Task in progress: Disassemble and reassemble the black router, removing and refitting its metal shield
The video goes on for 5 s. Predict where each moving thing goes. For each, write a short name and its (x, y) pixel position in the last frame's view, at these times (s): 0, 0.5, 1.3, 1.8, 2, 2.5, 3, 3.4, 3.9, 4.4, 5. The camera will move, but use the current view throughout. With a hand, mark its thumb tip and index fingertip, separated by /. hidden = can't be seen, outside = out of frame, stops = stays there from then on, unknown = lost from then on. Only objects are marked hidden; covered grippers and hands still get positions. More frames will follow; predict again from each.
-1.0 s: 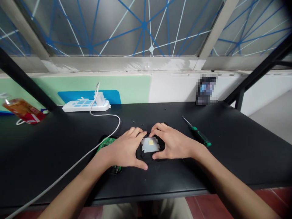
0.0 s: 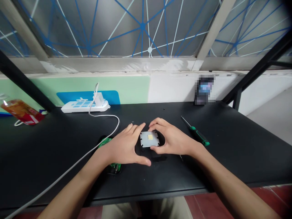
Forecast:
silver metal shield with yellow pad: (150, 139) (149, 136) (149, 134) (148, 132) (147, 130) (147, 130) (147, 129) (148, 129) (148, 130) (147, 133) (148, 127)
left hand: (150, 164)/(145, 125) (148, 146)/(150, 130) (147, 142)/(147, 130) (146, 138)/(146, 126) (145, 138)/(145, 126) (144, 138)/(144, 125) (145, 136)/(143, 122) (145, 136)/(142, 124) (144, 138)/(144, 125) (145, 140)/(145, 128) (150, 139)/(149, 120)
right hand: (153, 148)/(149, 134) (152, 145)/(148, 130) (152, 143)/(148, 128) (150, 144)/(147, 120) (150, 143)/(147, 119) (152, 140)/(149, 120) (152, 138)/(150, 120) (152, 138)/(150, 120) (151, 142)/(150, 124) (148, 144)/(148, 125) (146, 146)/(147, 121)

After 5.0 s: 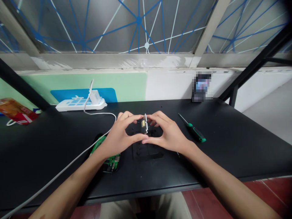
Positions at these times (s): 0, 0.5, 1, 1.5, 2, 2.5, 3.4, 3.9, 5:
silver metal shield with yellow pad: (145, 124) (145, 128) (143, 128) (142, 125) (142, 125) (143, 126) (143, 127) (142, 130) (145, 126)
left hand: (147, 136)/(145, 117) (149, 138)/(148, 119) (145, 137)/(146, 118) (141, 134)/(140, 118) (139, 134)/(139, 119) (140, 134)/(140, 119) (139, 135)/(140, 121) (140, 136)/(142, 122) (146, 137)/(145, 121)
right hand: (143, 143)/(144, 118) (143, 140)/(143, 122) (145, 139)/(144, 122) (148, 135)/(147, 118) (148, 135)/(147, 118) (147, 136)/(145, 119) (147, 137)/(146, 120) (146, 139)/(145, 122) (143, 143)/(141, 120)

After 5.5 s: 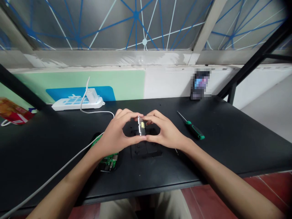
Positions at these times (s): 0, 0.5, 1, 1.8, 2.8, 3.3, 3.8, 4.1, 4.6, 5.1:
silver metal shield with yellow pad: (141, 126) (141, 124) (141, 125) (145, 137) (145, 140) (146, 140) (146, 140) (146, 140) (143, 141) (143, 141)
yellow and black screwdriver: (176, 150) (176, 150) (176, 150) (176, 150) (176, 150) (167, 133) (167, 125) (175, 100) stops
left hand: (146, 136)/(143, 118) (139, 132)/(137, 118) (137, 133)/(137, 119) (144, 146)/(143, 133) (147, 149)/(144, 137) (146, 147)/(144, 135) (145, 147)/(142, 136) (147, 155)/(142, 137) (141, 171)/(142, 138) (145, 166)/(144, 138)
right hand: (143, 139)/(140, 120) (146, 135)/(144, 116) (147, 135)/(144, 117) (152, 118)/(150, 109) (151, 118)/(151, 112) (157, 121)/(164, 120) (159, 112)/(162, 111) (177, 94)/(184, 85) (173, 98)/(178, 93) (176, 97)/(187, 90)

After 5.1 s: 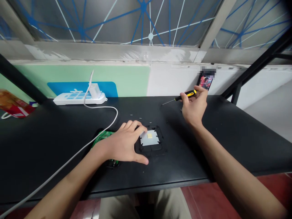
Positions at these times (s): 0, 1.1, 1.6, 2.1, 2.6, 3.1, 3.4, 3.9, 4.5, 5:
yellow and black screwdriver: (181, 97) (165, 113) (164, 113) (164, 114) stops
tiny black screw: (162, 105) (153, 131) stops
left hand: (148, 163)/(147, 135) (149, 157)/(148, 135) (149, 157)/(148, 135) (149, 157)/(147, 135) (149, 158)/(150, 133) (151, 159)/(153, 134) (151, 156)/(152, 135) (151, 155)/(152, 134) (152, 149)/(151, 135) (152, 150)/(152, 135)
right hand: (181, 95)/(192, 87) (168, 101)/(170, 98) (167, 102)/(169, 98) (167, 103)/(169, 98) (168, 103)/(170, 98) (168, 103)/(170, 98) (168, 103)/(170, 98) (168, 102)/(170, 98) (168, 101)/(171, 96) (169, 101)/(172, 96)

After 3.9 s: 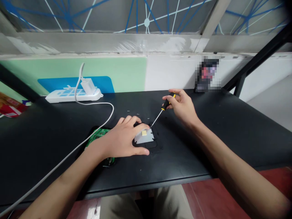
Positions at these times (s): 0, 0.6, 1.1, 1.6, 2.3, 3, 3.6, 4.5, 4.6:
yellow and black screwdriver: (163, 109) (164, 108) (164, 108) (165, 108) (165, 107) (159, 107) (156, 108) stops
left hand: (148, 152)/(150, 130) (150, 146)/(149, 132) (150, 147)/(149, 131) (150, 147)/(149, 131) (149, 147)/(150, 131) (148, 148)/(148, 130) (147, 159)/(147, 125) (147, 159)/(144, 123) (147, 158)/(144, 123)
right hand: (166, 96)/(169, 91) (167, 95)/(170, 89) (167, 95)/(171, 89) (167, 95)/(172, 89) (168, 96)/(172, 87) (164, 104)/(165, 80) (151, 105)/(154, 88) (161, 100)/(153, 83) (153, 102)/(152, 87)

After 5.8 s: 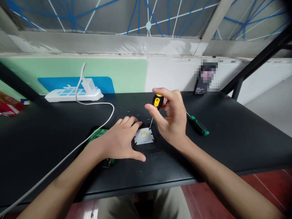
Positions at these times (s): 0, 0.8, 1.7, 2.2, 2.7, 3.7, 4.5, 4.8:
right hand: (149, 106)/(153, 92) (160, 102)/(156, 89) (150, 106)/(156, 91) (155, 103)/(157, 89) (155, 104)/(157, 91) (162, 104)/(160, 89) (155, 104)/(156, 93) (155, 103)/(156, 92)

